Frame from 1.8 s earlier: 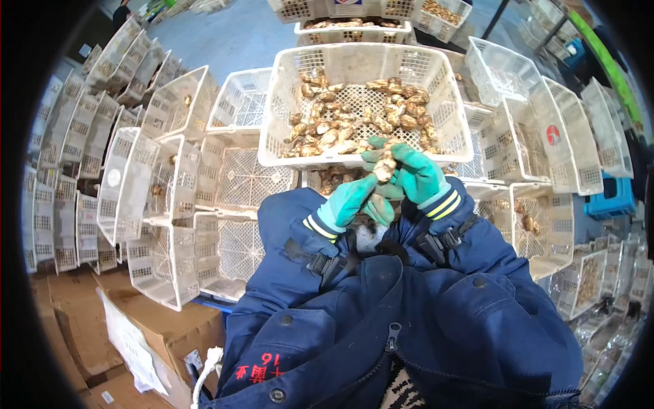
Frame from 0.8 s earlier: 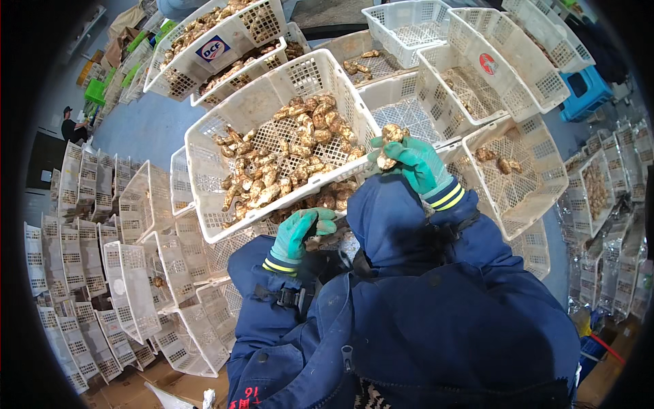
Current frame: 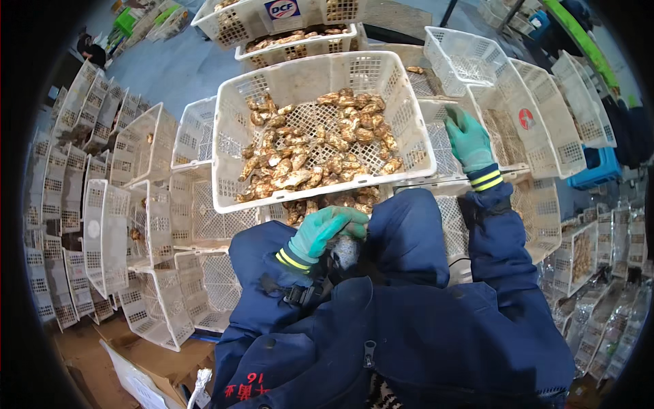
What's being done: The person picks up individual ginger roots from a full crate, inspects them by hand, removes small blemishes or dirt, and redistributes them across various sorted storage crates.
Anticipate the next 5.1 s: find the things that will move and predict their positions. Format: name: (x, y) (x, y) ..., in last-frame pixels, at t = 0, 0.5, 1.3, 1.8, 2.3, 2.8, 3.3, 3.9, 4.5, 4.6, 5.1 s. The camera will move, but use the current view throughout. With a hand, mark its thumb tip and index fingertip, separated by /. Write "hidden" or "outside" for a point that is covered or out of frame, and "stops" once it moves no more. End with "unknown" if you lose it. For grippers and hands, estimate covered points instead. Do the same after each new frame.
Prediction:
slender root with round dark brown cap: hidden (350, 104) (330, 178) (348, 197) (345, 183) (331, 184) (331, 187) (338, 188) (338, 189) stops
left hand: (346, 215)/(363, 220) (337, 217)/(355, 216) (311, 195)/(320, 174) (299, 192)/(323, 187) (343, 222)/(362, 228) (342, 235)/(343, 209) (342, 212)/(334, 199) (342, 222)/(354, 227) (345, 217)/(335, 200) (345, 217)/(338, 212) (343, 220)/(337, 220)
right hand: (446, 122)/(447, 109) (352, 111)/(349, 94) (344, 186)/(334, 156) (358, 199)/(347, 205) (351, 192)/(345, 191) (344, 195)/(330, 200) (332, 204)/(331, 198) (338, 208)/(319, 204) (332, 210)/(323, 202) (330, 209)/(321, 200) (327, 208)/(322, 194)

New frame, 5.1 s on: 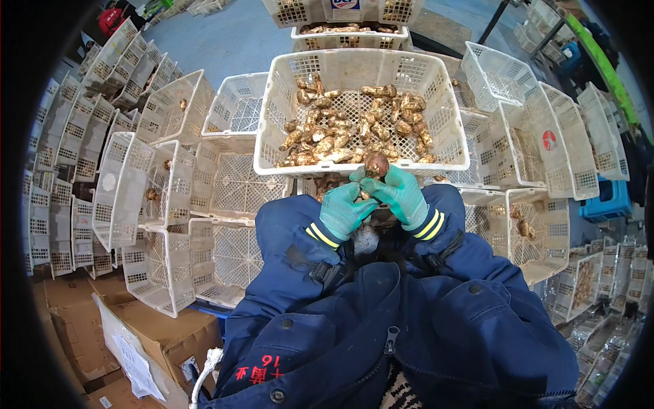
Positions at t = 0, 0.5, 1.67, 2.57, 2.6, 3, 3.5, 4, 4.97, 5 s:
slender root with round dark brown cap: (373, 173) (393, 168) (506, 185) (514, 183) (514, 182) (505, 183) (380, 177) (347, 178) (346, 190) (345, 189)
left hand: (376, 201)/(369, 201) (386, 216)/(377, 217) (373, 215)/(375, 213) (369, 215)/(370, 213) (369, 215)/(371, 214) (377, 217)/(376, 215) (378, 206)/(393, 199) (364, 193)/(379, 192) (371, 202)/(375, 200) (372, 203)/(378, 201)
right hand: (367, 184)/(361, 172) (389, 184)/(375, 172) (506, 185)/(491, 177) (514, 198)/(499, 175) (514, 197)/(499, 174) (510, 181)/(496, 178) (379, 190)/(370, 180) (419, 81)/(412, 70) (382, 103)/(387, 95) (383, 101)/(387, 94)

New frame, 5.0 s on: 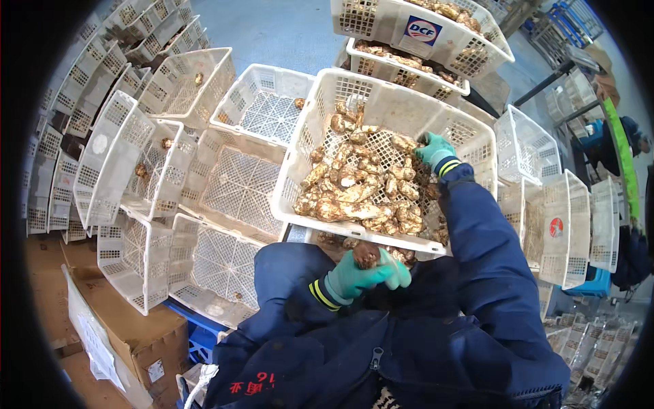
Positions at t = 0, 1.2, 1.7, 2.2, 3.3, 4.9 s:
slender root with round dark brown cap: (367, 258) (359, 262) (359, 255) (370, 258) (377, 266) (399, 255)
long mottled root with ragged cap: (422, 142) (422, 262) (399, 240) (498, 255) (472, 197) hidden
left hand: (392, 281)/(397, 279) (375, 263)/(392, 260) (381, 267)/(382, 259) (387, 274)/(392, 266) (384, 281)/(388, 274) (395, 266)/(399, 245)
right hand: (415, 150)/(420, 142) (431, 271)/(416, 238) (386, 252)/(383, 247) (500, 262)/(481, 253) (478, 187)/(472, 185) (396, 274)/(393, 263)

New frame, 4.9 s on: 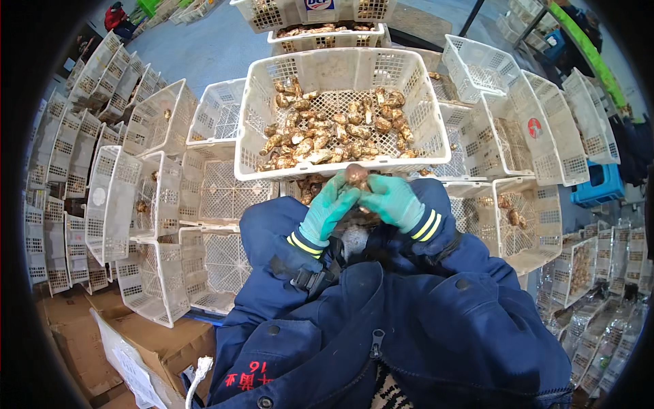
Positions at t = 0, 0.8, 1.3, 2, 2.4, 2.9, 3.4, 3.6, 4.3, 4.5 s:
slender root with round dark brown cap: (358, 181) (331, 193) (322, 188) (318, 190) (316, 188) (312, 186) (314, 192) (319, 189) (325, 188) (326, 189)
large thick root with patchy cap: (318, 156) (318, 156) (318, 156) (318, 153) (328, 138) (343, 152) (362, 172) (366, 164) (416, 161) (437, 159)
left hand: (352, 189)/(358, 174) (339, 197)/(351, 176) (337, 194)/(344, 164) (341, 191)/(353, 181) (333, 182)/(347, 175) (329, 181)/(343, 168) (341, 194)/(349, 179) (329, 181)/(346, 175) (347, 193)/(354, 187) (347, 192)/(354, 184)
right hand: (361, 200)/(356, 191) (392, 116)/(401, 112) (344, 128)/(334, 114) (327, 149)/(329, 133) (345, 133)/(354, 116) (366, 148)/(365, 119) (369, 163)/(355, 151) (375, 162)/(359, 142) (416, 176)/(402, 146) (432, 176)/(426, 140)

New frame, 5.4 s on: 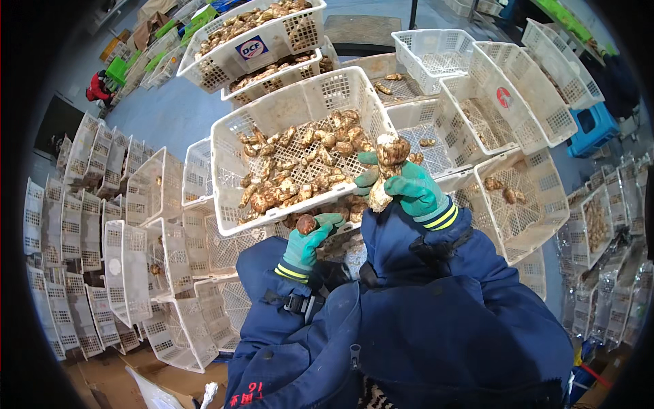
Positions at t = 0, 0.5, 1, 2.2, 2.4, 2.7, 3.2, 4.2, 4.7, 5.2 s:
slender root with round dark brown cap: (308, 226) (308, 225) (296, 223) (253, 247) (301, 236) (298, 232) (317, 227) (320, 225) (319, 231) (322, 234)
large thick root with patchy cap: (387, 171) (361, 193) (307, 200) (258, 220) (307, 206) (438, 145) (466, 163) (468, 157) (450, 127) (444, 66)
left hand: (329, 227)/(336, 217) (330, 227)/(338, 208) (317, 228)/(321, 213) (271, 244)/(269, 233) (322, 240)/(319, 227) (306, 222)/(318, 214) (319, 229)/(326, 216) (326, 225)/(330, 210) (328, 232)/(332, 217) (332, 236)/(337, 225)
right hand: (391, 188)/(371, 163) (366, 211)/(339, 179) (313, 216)/(304, 188) (263, 236)/(260, 210) (309, 226)/(315, 210) (436, 146)/(431, 142) (465, 158)/(460, 156) (470, 156)/(464, 155) (455, 121)/(450, 121) (452, 63)/(449, 65)

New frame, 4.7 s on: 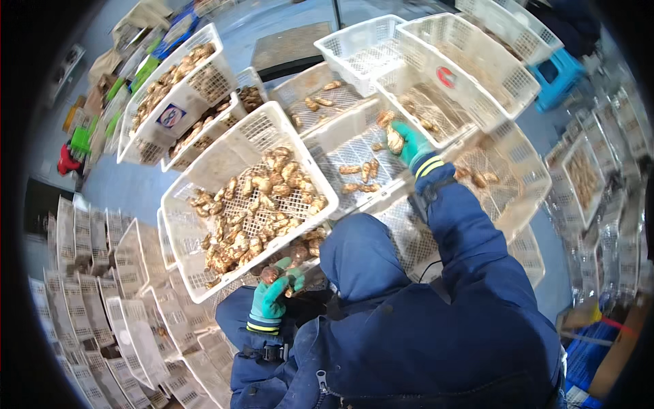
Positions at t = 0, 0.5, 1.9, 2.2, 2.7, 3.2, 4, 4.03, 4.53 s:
slender root with round dark brown cap: (277, 281) (277, 286) (263, 271) (263, 279) (269, 267) (284, 261) hidden hidden hidden
large thick root with patchy cap: (390, 131) (374, 63) hidden hidden hidden hidden hidden hidden hidden
left hand: (284, 282)/(287, 263) (286, 286)/(291, 272) (267, 287)/(288, 284) (267, 296)/(290, 287) (268, 285)/(290, 277) (279, 277)/(297, 277) (280, 278)/(301, 269) (280, 278)/(301, 270) (290, 276)/(303, 267)
right hand: (394, 124)/(389, 124) (381, 57)/(380, 59) (269, 273)/(265, 276) (261, 285)/(256, 290) (266, 276)/(263, 271) (285, 281)/(273, 273) (333, 121)/(334, 107) (312, 122)/(310, 108) (267, 176)/(258, 163)

